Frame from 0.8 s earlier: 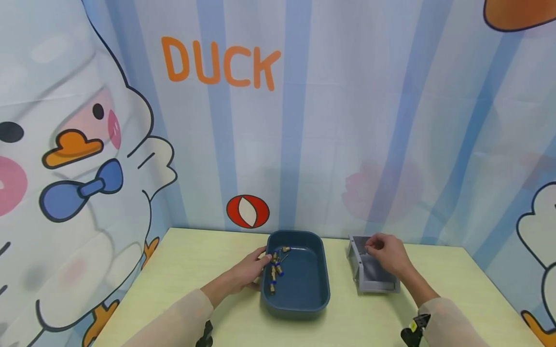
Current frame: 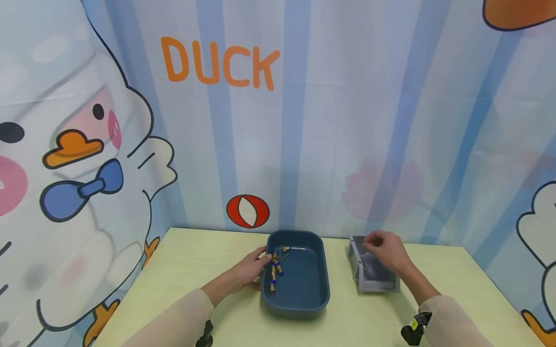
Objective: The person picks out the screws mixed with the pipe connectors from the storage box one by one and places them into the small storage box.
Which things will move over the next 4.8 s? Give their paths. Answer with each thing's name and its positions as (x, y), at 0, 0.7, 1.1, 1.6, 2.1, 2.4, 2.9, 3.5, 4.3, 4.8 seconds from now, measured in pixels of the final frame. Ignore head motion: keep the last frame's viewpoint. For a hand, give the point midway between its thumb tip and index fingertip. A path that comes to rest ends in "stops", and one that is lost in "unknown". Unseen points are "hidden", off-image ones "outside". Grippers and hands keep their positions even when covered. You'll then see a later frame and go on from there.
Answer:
right hand: (356, 238) (341, 233) (331, 232) (321, 231) (312, 231) (308, 231) (302, 233) (295, 237) (293, 238) (288, 238)

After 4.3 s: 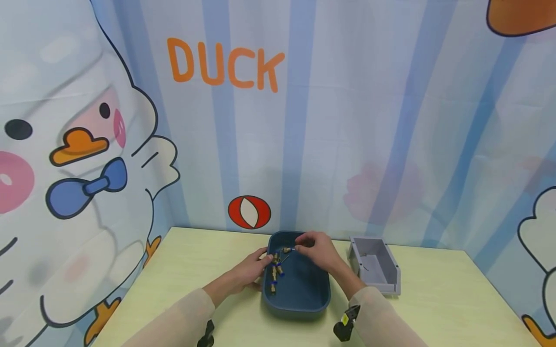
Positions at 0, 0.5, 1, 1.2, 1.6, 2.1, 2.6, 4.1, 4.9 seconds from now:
right hand: (294, 239) (289, 239) (287, 240) (285, 241) (283, 242) (282, 242) (283, 243) (285, 255) (285, 257)

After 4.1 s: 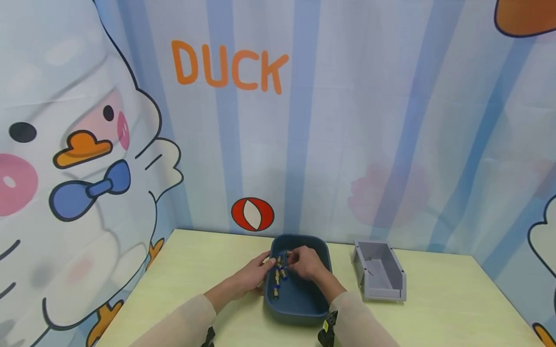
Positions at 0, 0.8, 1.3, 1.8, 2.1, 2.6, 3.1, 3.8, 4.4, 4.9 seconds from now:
small dark screw: (288, 266) (289, 265) (288, 264) (288, 262) (288, 261) (286, 261) (288, 258) (299, 254) (308, 253) (322, 248)
right hand: (288, 258) (289, 260) (290, 258) (290, 256) (289, 256) (288, 255) (290, 253) (300, 248) (309, 248) (321, 244)

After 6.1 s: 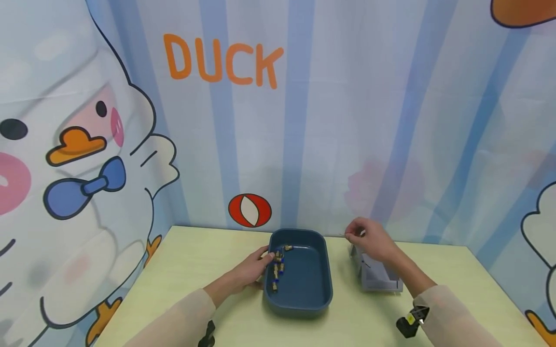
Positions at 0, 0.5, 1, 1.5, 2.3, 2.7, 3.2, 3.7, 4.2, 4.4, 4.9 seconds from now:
small dark screw: (344, 236) (356, 235) (361, 235) (362, 236) (368, 237) (367, 238) (368, 257) stops
right hand: (340, 230) (352, 231) (355, 231) (358, 233) (363, 234) (362, 235) (359, 233) (345, 232) (331, 232) (327, 232) (315, 231)

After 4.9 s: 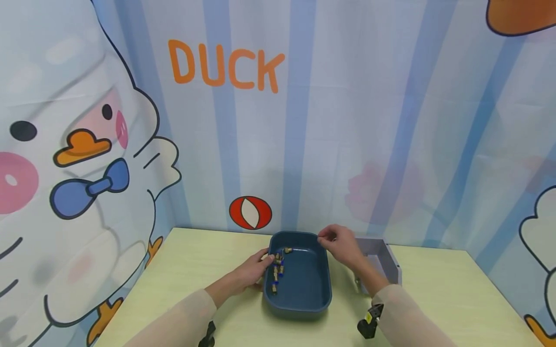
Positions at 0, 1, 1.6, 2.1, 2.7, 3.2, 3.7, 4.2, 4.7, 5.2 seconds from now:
right hand: (315, 233) (302, 236) (295, 238) (290, 237) (287, 237) (283, 238) (282, 241) (281, 245) (283, 248) (283, 250)

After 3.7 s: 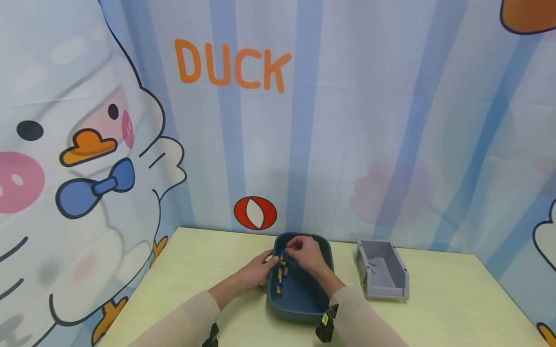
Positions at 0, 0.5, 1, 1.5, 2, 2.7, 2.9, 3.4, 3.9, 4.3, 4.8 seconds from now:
small dark screw: hidden hidden hidden hidden (287, 262) (289, 265) (290, 266) (289, 266) (291, 264) (296, 262) (303, 261)
right hand: (286, 243) (285, 246) (287, 249) (287, 251) (288, 253) (290, 259) (290, 260) (290, 261) (294, 258) (297, 255) (303, 255)

